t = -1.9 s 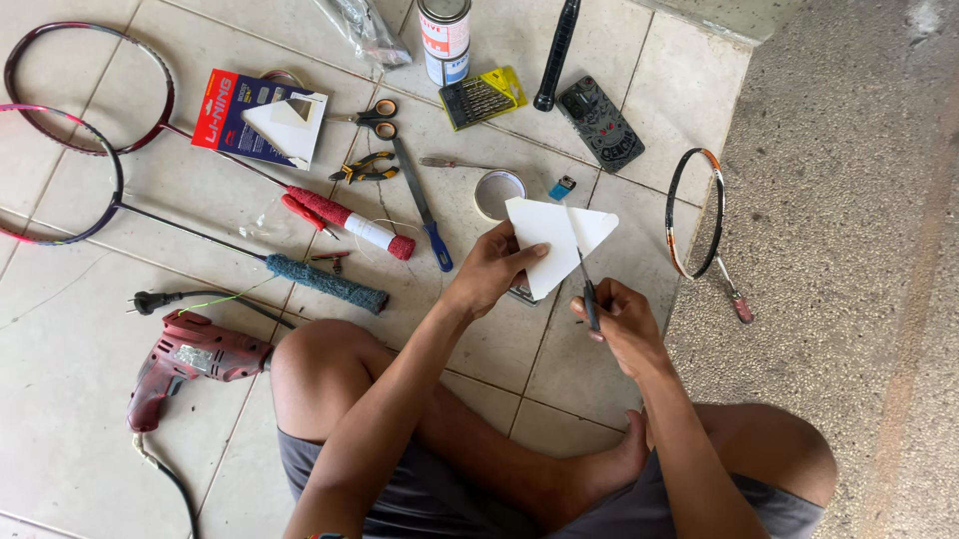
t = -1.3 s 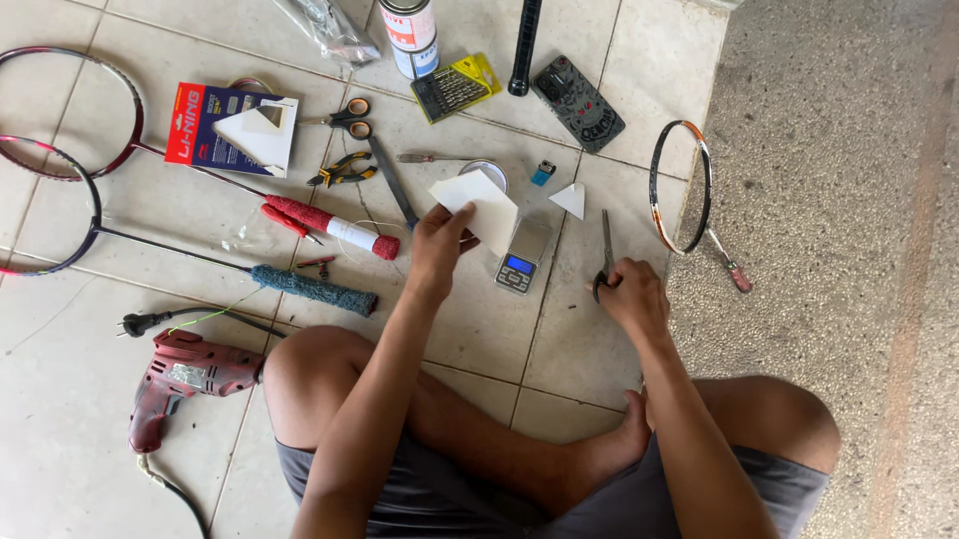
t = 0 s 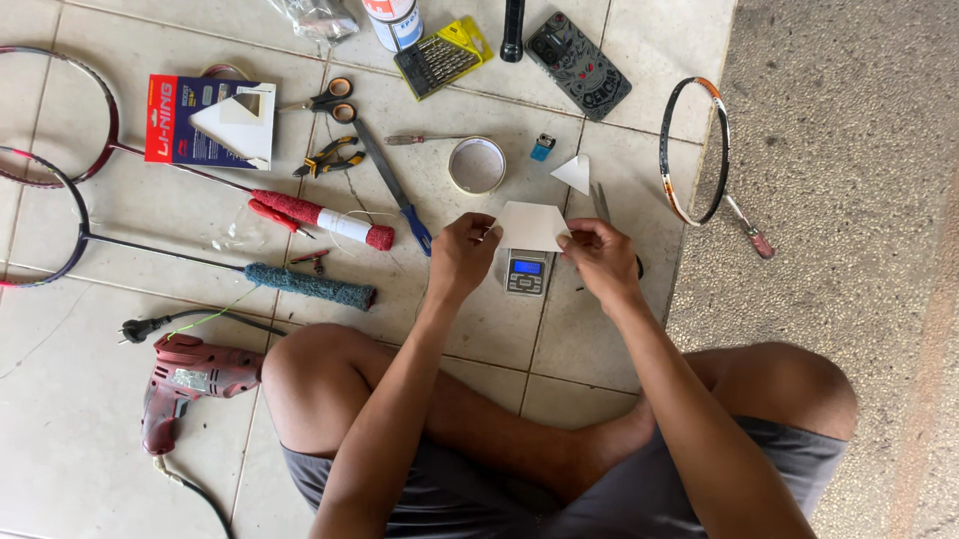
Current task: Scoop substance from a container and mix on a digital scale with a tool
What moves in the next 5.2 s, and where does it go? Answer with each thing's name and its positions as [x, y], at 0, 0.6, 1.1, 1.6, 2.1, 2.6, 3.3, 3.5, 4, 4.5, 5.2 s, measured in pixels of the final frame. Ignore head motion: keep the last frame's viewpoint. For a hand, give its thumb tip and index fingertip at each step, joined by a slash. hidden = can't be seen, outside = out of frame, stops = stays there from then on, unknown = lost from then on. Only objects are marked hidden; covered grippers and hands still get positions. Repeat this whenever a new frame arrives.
thin screwdriver with clear handle: [426, 138] [426, 138] [426, 138] [426, 138] [426, 138] [426, 138] [426, 138] [426, 138] [426, 138] [426, 138] [539, 193]
left hand: [497, 231]/[492, 222] [497, 237]/[492, 224] [495, 238]/[490, 225] [495, 243]/[490, 230] [490, 231]/[480, 225] [463, 201]/[464, 217] [459, 183]/[466, 231] [460, 186]/[462, 247] [592, 352]/[627, 313] [408, 172]/[418, 120] [528, 201]/[527, 188]
right hand: [558, 241]/[567, 227] [558, 246]/[566, 231] [560, 247]/[566, 233] [557, 252]/[564, 236] [577, 241]/[579, 234] [624, 214]/[621, 209] [540, 277]/[564, 293] [541, 277]/[564, 292] [548, 230]/[503, 220] [607, 284]/[570, 250] [576, 171]/[541, 183]

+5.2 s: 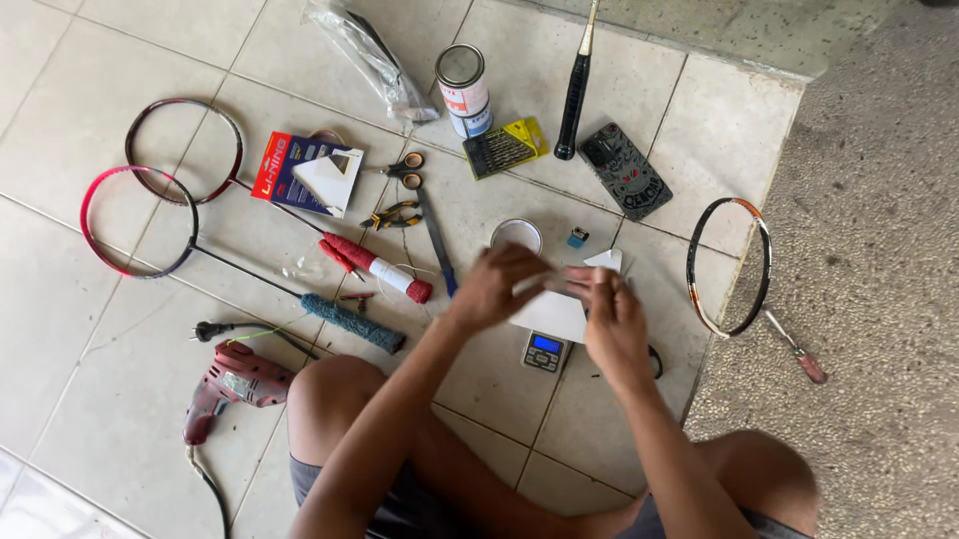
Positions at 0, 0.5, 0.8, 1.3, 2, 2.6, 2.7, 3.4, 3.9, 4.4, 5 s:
masking tape roll: [515, 240] [448, 165] [443, 177] stops
thin screwdriver with clear handle: [566, 280] [658, 269] [667, 258] [648, 258] [609, 259] [556, 280] [555, 285] [542, 266] [543, 259] stops
pink-labelled tin can: [463, 84] [463, 84] [466, 82] [492, 223] [457, 242] [505, 258] stops
blue-labelled tin can: [470, 120] [470, 120] [469, 113] [495, 244] [511, 204] stops
round metal can lid: [460, 64] [460, 64] [464, 64] [492, 212] [455, 233] [503, 252] stops
left hand: [554, 286]/[556, 274] [472, 157]/[435, 117] [492, 105]/[444, 76] [527, 244]/[474, 201] [491, 268]/[463, 218] [512, 289]/[508, 234] [512, 289]/[509, 235] [523, 288]/[518, 232] [528, 284]/[512, 238] [521, 287]/[515, 234] [508, 285]/[513, 234]
right hand: [598, 269]/[567, 273] [641, 253]/[607, 262] [650, 251]/[612, 264] [627, 262]/[603, 271] [598, 268]/[584, 280] [569, 289]/[562, 281] [564, 294]/[558, 286] [558, 287]/[542, 263] [568, 284]/[544, 254] [564, 282]/[543, 256] [570, 268]/[548, 248]

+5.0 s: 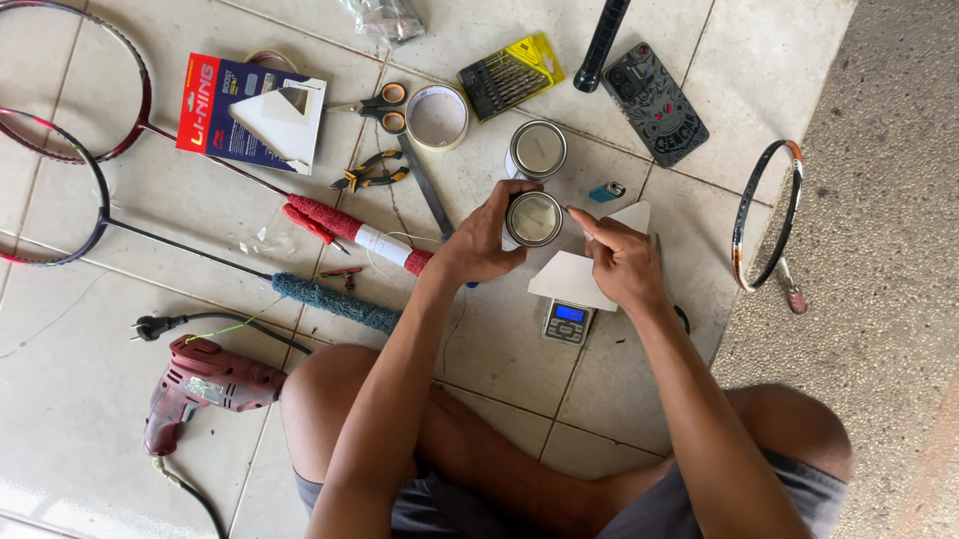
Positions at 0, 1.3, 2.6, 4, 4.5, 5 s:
thin screwdriver with clear handle: [569, 211] [582, 207] [614, 259] [597, 242] [599, 235] [607, 232]
pink-labelled tin can: [530, 222] [544, 222] [560, 225] [561, 219] stops
round metal can lid: [533, 217] [549, 218] [566, 220] [567, 216] stops
left hand: [525, 252]/[530, 189] [544, 252]/[545, 177] [585, 236]/[556, 210] [584, 228]/[555, 208] [589, 225]/[557, 207] [591, 241]/[562, 185]
right hand: [595, 227]/[571, 205] [592, 222]/[578, 202] [617, 244]/[603, 236] [604, 249]/[590, 237] [606, 248]/[594, 237] [620, 241]/[609, 233]

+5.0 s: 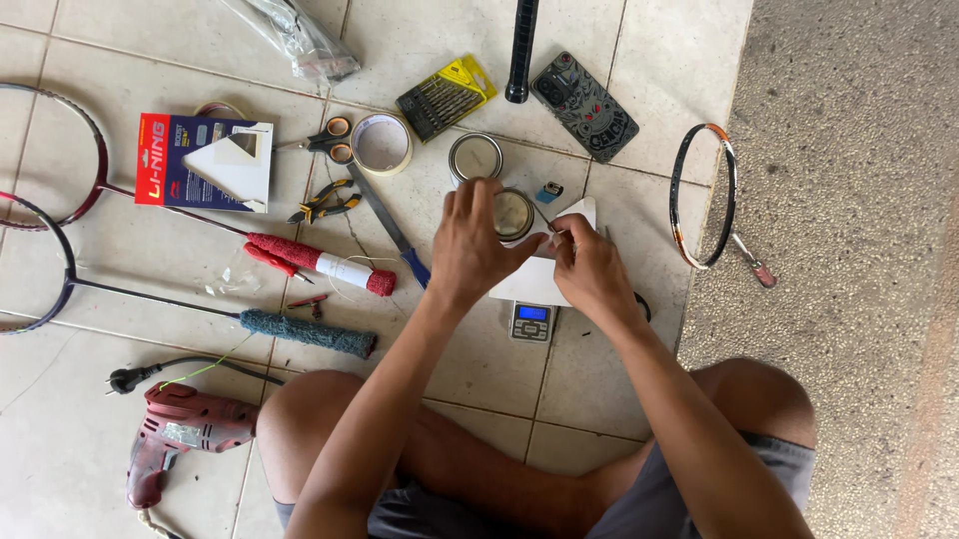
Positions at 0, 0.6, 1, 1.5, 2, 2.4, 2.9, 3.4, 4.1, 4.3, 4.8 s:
thin screwdriver with clear handle: [551, 231] [549, 224] [551, 219] [545, 220] [559, 234] [538, 227] [535, 237] [552, 238] [530, 234] [530, 237] [548, 240]
round metal can lid: [511, 214] [510, 215] [508, 219] [503, 217] [470, 198] [479, 195] stops
left hand: [536, 240]/[498, 191] [526, 234]/[495, 198] [524, 239]/[495, 198] [517, 238]/[487, 197] [482, 196]/[463, 186] [495, 199]/[470, 187] [494, 199]/[472, 189] [489, 190]/[469, 187] stops
right hand: [564, 237]/[554, 231] [560, 232]/[546, 227] [576, 230]/[556, 226] [560, 225]/[547, 221] [584, 251]/[574, 237] [562, 240]/[550, 233] [545, 247]/[543, 236] [558, 253]/[559, 243] [544, 238]/[538, 237] [540, 244]/[534, 237] [546, 248]/[544, 242]

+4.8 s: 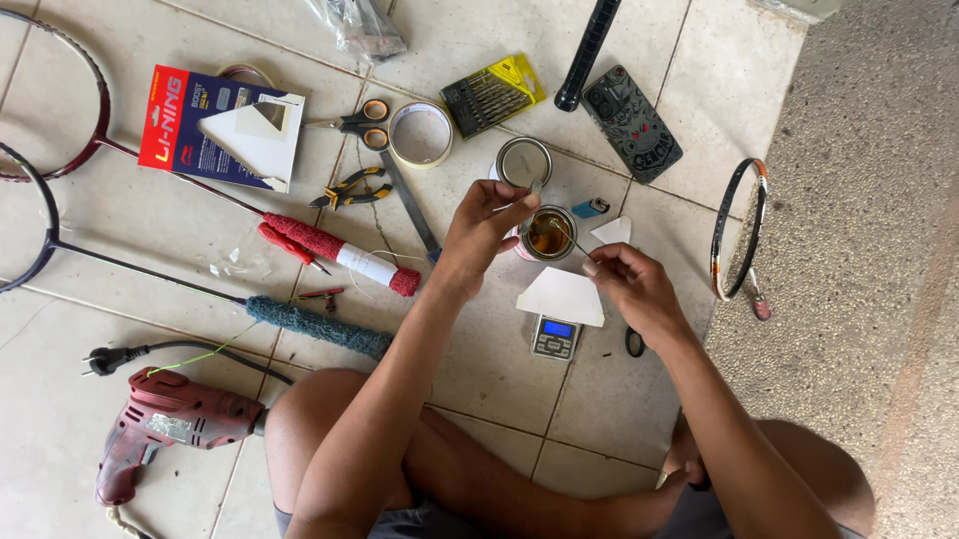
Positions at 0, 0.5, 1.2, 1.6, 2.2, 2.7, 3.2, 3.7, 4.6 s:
thin screwdriver with clear handle: [589, 258] [590, 256] [590, 258] [603, 247] [628, 299] [622, 309] [628, 310] [627, 319] [636, 318]
round metal can lid: [529, 202] [529, 203] [526, 202] [525, 204] [530, 204] [541, 209] [554, 232] stops
left hand: [539, 199]/[515, 194] [539, 197]/[515, 194] [538, 197]/[517, 193] [537, 197]/[516, 193] [544, 199]/[521, 193] [563, 223]/[529, 202] [570, 269]/[557, 222] [503, 221]/[479, 231] [479, 232]/[463, 267]
right hand: [586, 266]/[583, 259] [591, 267]/[588, 272] [597, 263]/[590, 268] [608, 263]/[602, 267] [643, 299]/[639, 294] [636, 318]/[629, 314] [641, 322]/[640, 315] [641, 327]/[638, 323] [651, 327]/[650, 325]

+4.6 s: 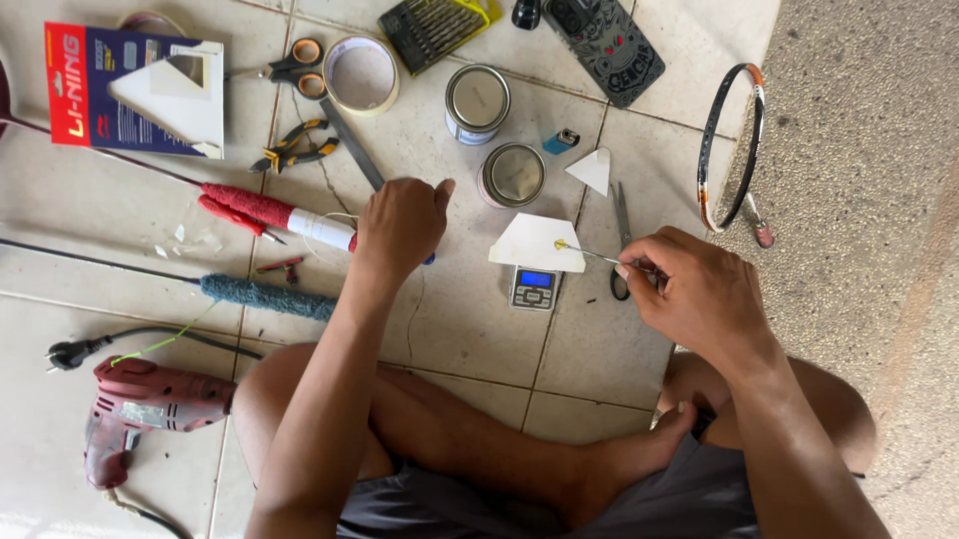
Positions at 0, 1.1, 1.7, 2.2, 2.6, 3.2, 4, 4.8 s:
large white card piece: [538, 244] [473, 232] [500, 245] [539, 244] stops
left hand: [440, 181]/[428, 221] [412, 256]/[408, 252] [450, 275]/[450, 273] [490, 253]/[491, 246] [491, 251]/[487, 244] [494, 255]/[495, 244] [478, 230]/[466, 224] [472, 231]/[463, 223]

